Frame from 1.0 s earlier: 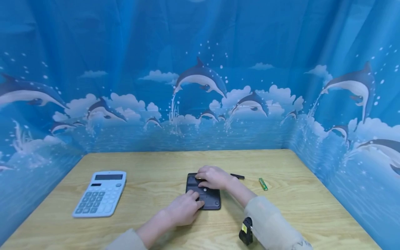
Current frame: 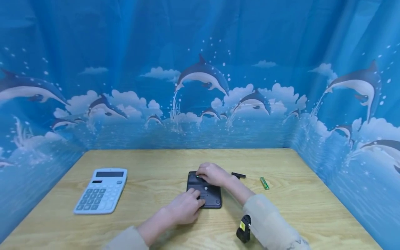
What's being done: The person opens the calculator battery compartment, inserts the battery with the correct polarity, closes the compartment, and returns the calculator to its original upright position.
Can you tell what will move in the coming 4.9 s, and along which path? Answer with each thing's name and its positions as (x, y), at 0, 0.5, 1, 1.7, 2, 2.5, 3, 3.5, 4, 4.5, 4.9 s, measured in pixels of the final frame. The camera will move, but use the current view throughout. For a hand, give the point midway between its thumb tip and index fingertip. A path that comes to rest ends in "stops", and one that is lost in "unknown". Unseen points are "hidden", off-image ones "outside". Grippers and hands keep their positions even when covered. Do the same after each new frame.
right hand: (196, 176) (197, 177) (197, 177) (197, 177) (197, 176) (198, 176) (199, 177) (199, 176) (208, 174) (228, 174) (236, 175)

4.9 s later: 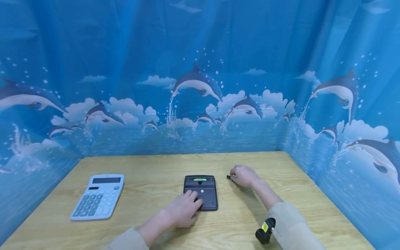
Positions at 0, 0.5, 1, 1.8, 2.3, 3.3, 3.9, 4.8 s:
black battery cover: (231, 178) (232, 177) (230, 176) (226, 170) (215, 171) (200, 177) stops
right hand: (231, 177) (230, 181) (230, 180) (227, 173) (216, 173) (200, 177) (197, 180) (195, 180)

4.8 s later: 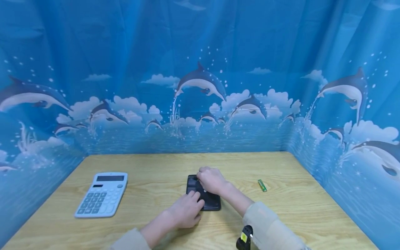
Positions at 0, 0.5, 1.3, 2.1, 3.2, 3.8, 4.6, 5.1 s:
right hand: (198, 179) (198, 180) (201, 180) (202, 182) (201, 180) (201, 180) (201, 180) (206, 175)

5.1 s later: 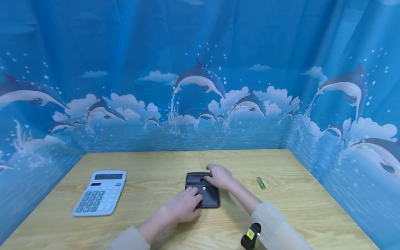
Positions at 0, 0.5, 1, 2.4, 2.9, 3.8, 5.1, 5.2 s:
black calculator: (202, 190) (202, 190) (201, 190) (201, 189) (202, 186) (211, 179) (219, 165) (220, 166)
black battery cover: (202, 176) (202, 176) (202, 177) (202, 176) (204, 174) (209, 170) hidden hidden
left hand: (200, 206) (194, 189) (184, 179) (188, 176) (190, 175) (196, 175) stops
right hand: (205, 173) (212, 179) (208, 195) (205, 195) (205, 193) (206, 184) (227, 163) (228, 162)

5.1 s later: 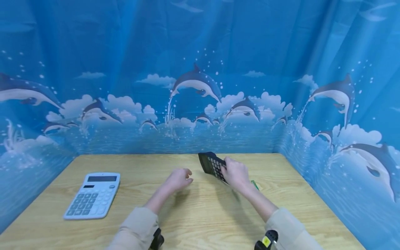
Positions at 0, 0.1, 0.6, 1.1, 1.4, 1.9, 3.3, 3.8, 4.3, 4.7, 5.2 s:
black calculator: (214, 167) (215, 168) (210, 168) (204, 167) (204, 170) (203, 170) (200, 165) (200, 164) stops
left hand: (191, 178) (193, 178) (193, 175) (192, 174) (193, 176) (192, 174) (189, 169) (192, 167) (191, 166) (181, 164) (164, 162)
right hand: (223, 166) (223, 165) (221, 166) (215, 168) (214, 171) (213, 177) (211, 171) (211, 173) (211, 169) (202, 156) (188, 155)

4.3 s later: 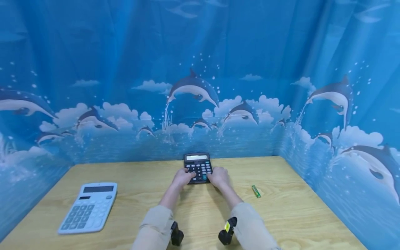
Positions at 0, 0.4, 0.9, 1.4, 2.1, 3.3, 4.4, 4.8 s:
left hand: (190, 172) (180, 171) (162, 169) (146, 171) (123, 174) (78, 198) (80, 201) (79, 207)
right hand: (211, 174) (201, 161) (187, 161) (169, 168) (147, 178) (112, 201) (101, 215) (101, 216)

